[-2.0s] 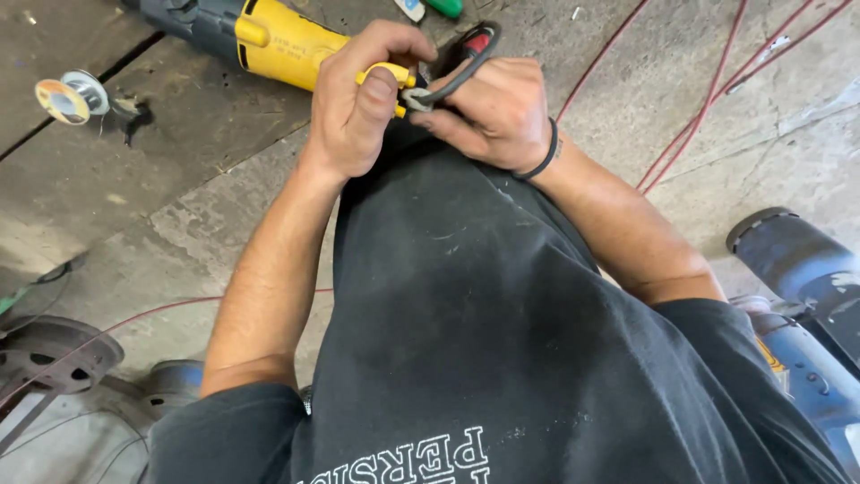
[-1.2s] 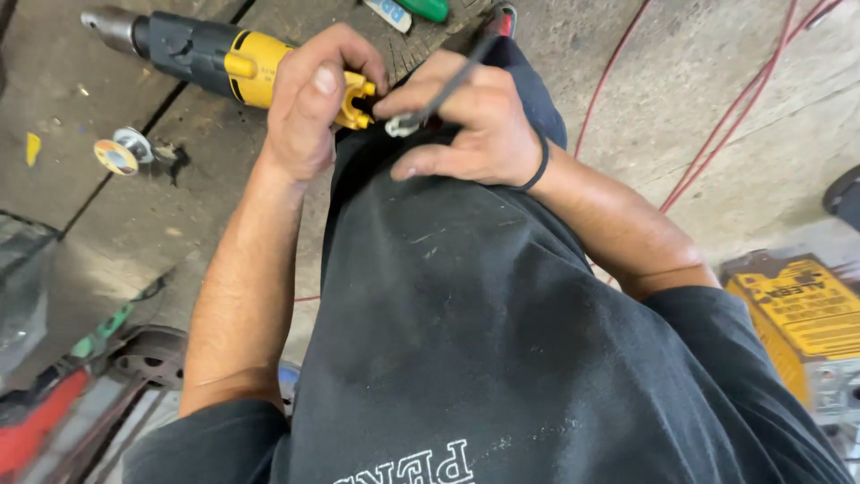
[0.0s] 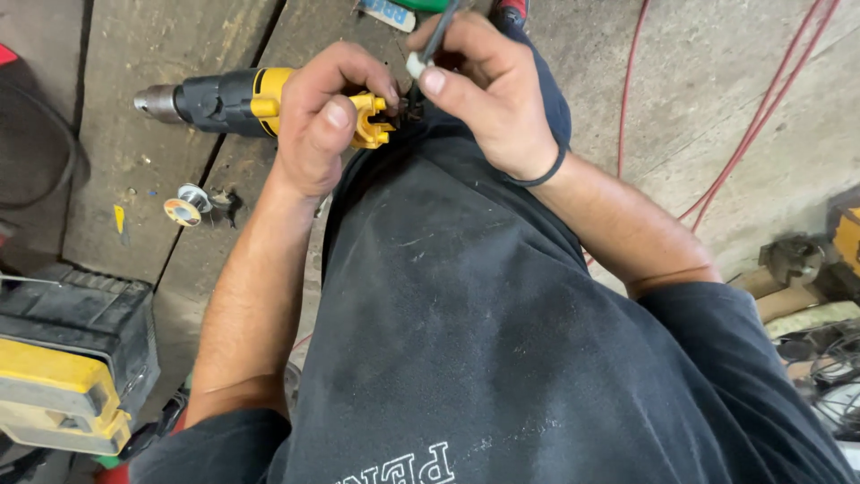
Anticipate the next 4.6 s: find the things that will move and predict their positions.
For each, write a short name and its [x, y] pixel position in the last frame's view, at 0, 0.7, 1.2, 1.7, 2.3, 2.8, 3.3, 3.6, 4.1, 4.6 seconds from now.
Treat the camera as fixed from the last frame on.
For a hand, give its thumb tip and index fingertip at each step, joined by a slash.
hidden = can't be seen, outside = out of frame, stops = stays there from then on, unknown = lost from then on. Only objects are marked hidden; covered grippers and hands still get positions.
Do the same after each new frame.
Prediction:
yellow and black electric drill: [266, 102] [270, 97] [317, 51] [314, 46] [246, 93] [234, 109] [240, 111] [246, 108] [252, 104] [262, 108]
black power cord with white collar: [438, 34] [443, 83] [458, 88] [464, 87] [461, 90] [473, 81] [446, 80] [456, 85] [468, 91] [421, 62]
left hand: [341, 103]/[389, 97] [339, 125]/[381, 111] [346, 139]/[372, 128] [356, 124]/[366, 105] [347, 120]/[367, 93] [345, 116]/[388, 91] [356, 115]/[403, 118] [361, 123]/[411, 119] [350, 123]/[418, 121] [355, 28]/[402, 74]
right hand: [422, 75]/[411, 49] [411, 131]/[399, 98] [408, 140]/[398, 112] [405, 134]/[394, 114] [401, 139]/[405, 118] [397, 129]/[407, 109] [398, 139]/[404, 124] [401, 145]/[410, 126] [417, 146]/[423, 129] [396, 107]/[421, 98]

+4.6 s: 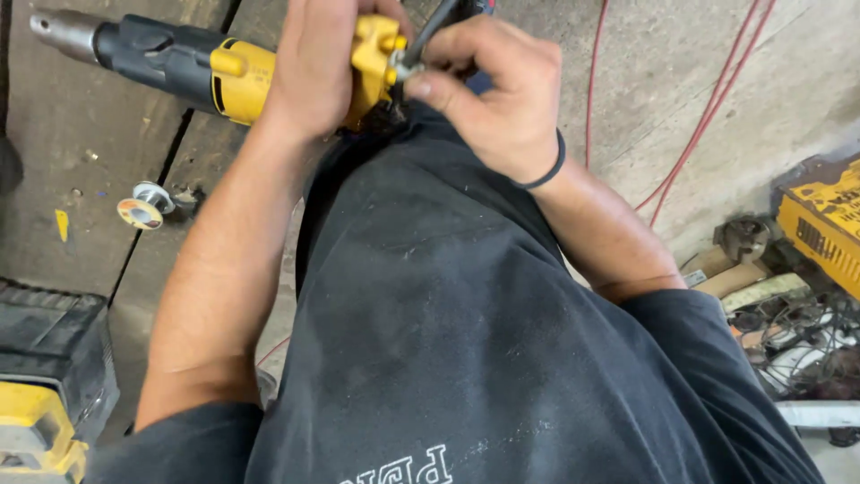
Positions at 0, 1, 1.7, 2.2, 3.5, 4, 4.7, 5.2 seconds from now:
yellow and black electric drill: [245, 81] [258, 85] [307, 373] [253, 331] [246, 305] [259, 309] [266, 309] [277, 297]
black power cord with white collar: [433, 24] [416, 29] [539, 211] [495, 136] [452, 96] [457, 95] [404, 108] [441, 72]
left hand: outside/[403, 43] [409, 60]/[383, 28] [408, 321]/[420, 281] [408, 315]/[427, 230] [396, 315]/[414, 225] [418, 306]/[419, 221] [413, 308]/[409, 224] [405, 255]/[413, 193]
right hand: [404, 76]/[430, 66] [426, 30]/[447, 31] [451, 327]/[481, 268] [470, 273]/[472, 217] [481, 231]/[478, 196] [481, 246]/[475, 200] [469, 254]/[458, 215] [497, 198]/[509, 179]

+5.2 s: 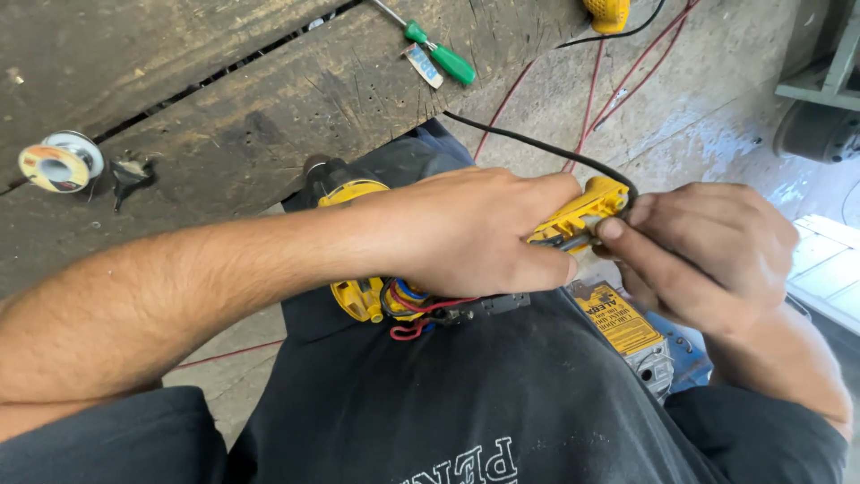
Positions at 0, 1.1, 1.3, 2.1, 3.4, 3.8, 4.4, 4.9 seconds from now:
yellow and black electric drill: [379, 293] [368, 309] [380, 211] [380, 209] [372, 317] [375, 215] [368, 303] [366, 307]
black power cord with white collar: [591, 164] [599, 179] [607, 178] [596, 179] [576, 179] [557, 194] [541, 175] [539, 172]
left hand: [569, 262]/[538, 229] [537, 291]/[505, 278] [535, 297]/[500, 279] [546, 302]/[517, 276] [552, 295]/[520, 278] [554, 290]/[516, 275] [531, 268]/[528, 262] [539, 263]/[522, 257]
right hand: [615, 240]/[615, 232] [591, 294]/[587, 270] [585, 302]/[581, 265] [590, 272]/[609, 217] [591, 307]/[584, 278] [588, 280]/[597, 239] [580, 285]/[603, 247] [587, 280]/[610, 239]

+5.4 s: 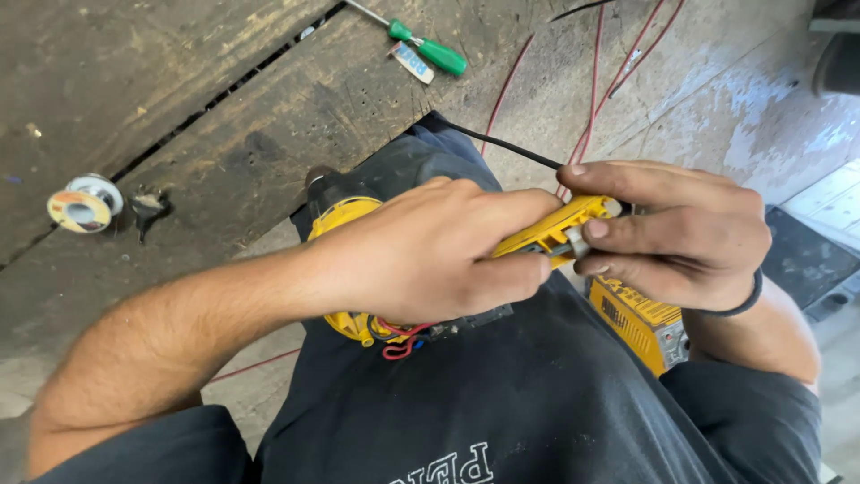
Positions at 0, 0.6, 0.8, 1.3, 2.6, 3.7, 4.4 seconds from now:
yellow and black electric drill: [365, 323] [507, 246] [509, 251] [509, 249] [501, 245] [513, 234] [507, 236]
black power cord with white collar: [537, 157] [590, 145] [584, 240] [584, 243] [589, 229] [601, 220] [607, 213]
left hand: [541, 262]/[505, 253] [529, 261]/[511, 251] [532, 268]/[529, 250] [530, 270]/[531, 242] [527, 257]/[512, 247] [540, 245]/[527, 235] [537, 246]/[507, 239]
right hand: [589, 268]/[594, 232] [646, 253]/[605, 211] [636, 250]/[612, 207] [566, 271]/[551, 192] [580, 271]/[551, 169] [573, 252]/[555, 181] [583, 254]/[557, 168]

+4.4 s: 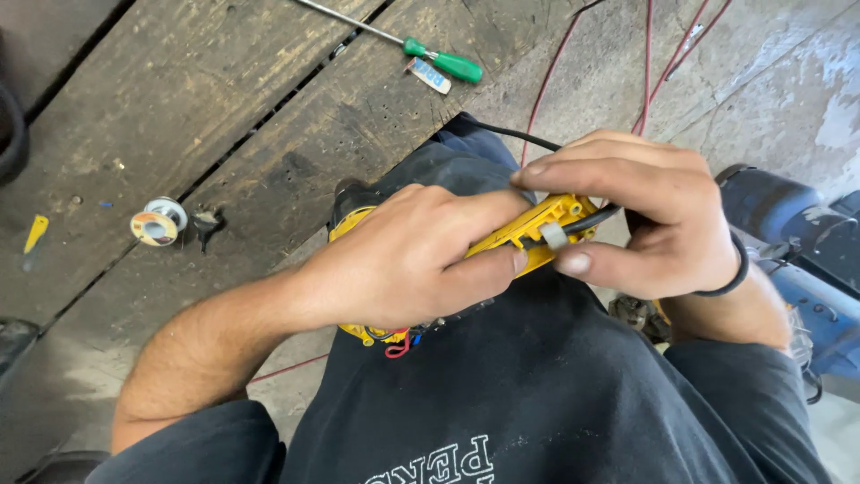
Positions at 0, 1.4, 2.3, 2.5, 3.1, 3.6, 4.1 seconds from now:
yellow and black electric drill: [490, 245] [408, 293] [411, 287] [463, 157] [450, 153] [405, 258] [386, 267]
black power cord with white collar: [589, 221] [557, 147] [524, 77] [521, 72] [513, 46] [518, 32] [519, 32]
yellow plastic handle cover: hidden [762, 1] [498, 249] [495, 219] [472, 232] [484, 249] [457, 241]
left hand: [518, 254]/[493, 247] [486, 238]/[500, 211] [480, 190]/[497, 167] [483, 200]/[501, 156] [472, 195]/[498, 143] [434, 135]/[507, 134] [436, 143]/[502, 148]
right hand: [560, 262]/[537, 178] [754, 56]/outside [493, 327]/[479, 265] [484, 278]/[520, 198] [472, 297]/[470, 245] [485, 294]/[461, 304] [463, 293]/[434, 306]

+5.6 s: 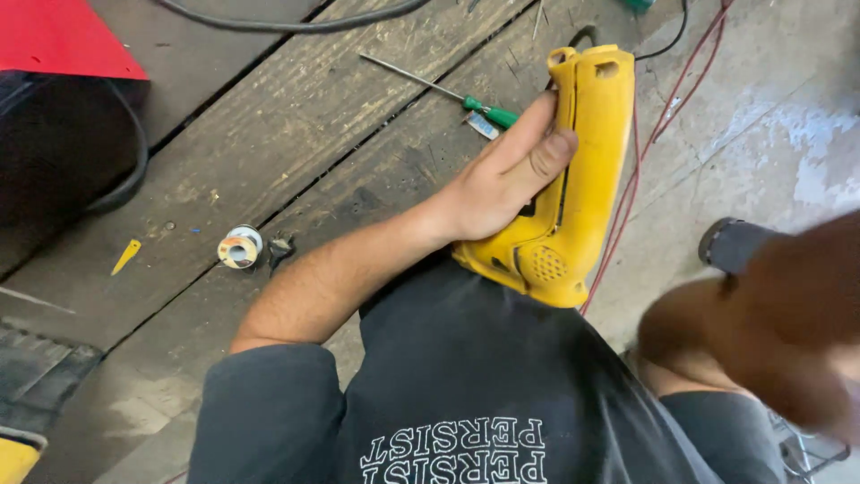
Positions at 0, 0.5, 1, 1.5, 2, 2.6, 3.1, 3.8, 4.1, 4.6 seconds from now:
yellow and black electric drill: [517, 235] [532, 241] [531, 241] [531, 242] [532, 233] [529, 217] [519, 207] [506, 218] [498, 237] [492, 245]
black power cord with white collar: [586, 34] [575, 45] [543, 69] [550, 57] [559, 47] [550, 39] [519, 60] [479, 88] [479, 107] [478, 82]
yellow plastic handle cover: [589, 181] [592, 183] [585, 186] [589, 186] [590, 177] [588, 152] [565, 136] [560, 129] [555, 144] [564, 132]
left hand: [565, 144]/[588, 111] [584, 172]/[589, 136] [571, 205]/[559, 163] [569, 204]/[561, 167] [566, 192]/[566, 151] [557, 162]/[557, 120] [544, 149]/[547, 94] [571, 171]/[583, 128] [557, 201]/[572, 159] [572, 199]/[557, 120]
right hand: [746, 300]/[739, 279] [667, 209]/[652, 76] [542, 274]/[586, 187] [535, 272]/[594, 185] [534, 269]/[611, 189] [538, 257]/[626, 183] [528, 241]/[617, 173] [572, 233]/[587, 168] [554, 270]/[518, 205] [527, 250]/[526, 171]

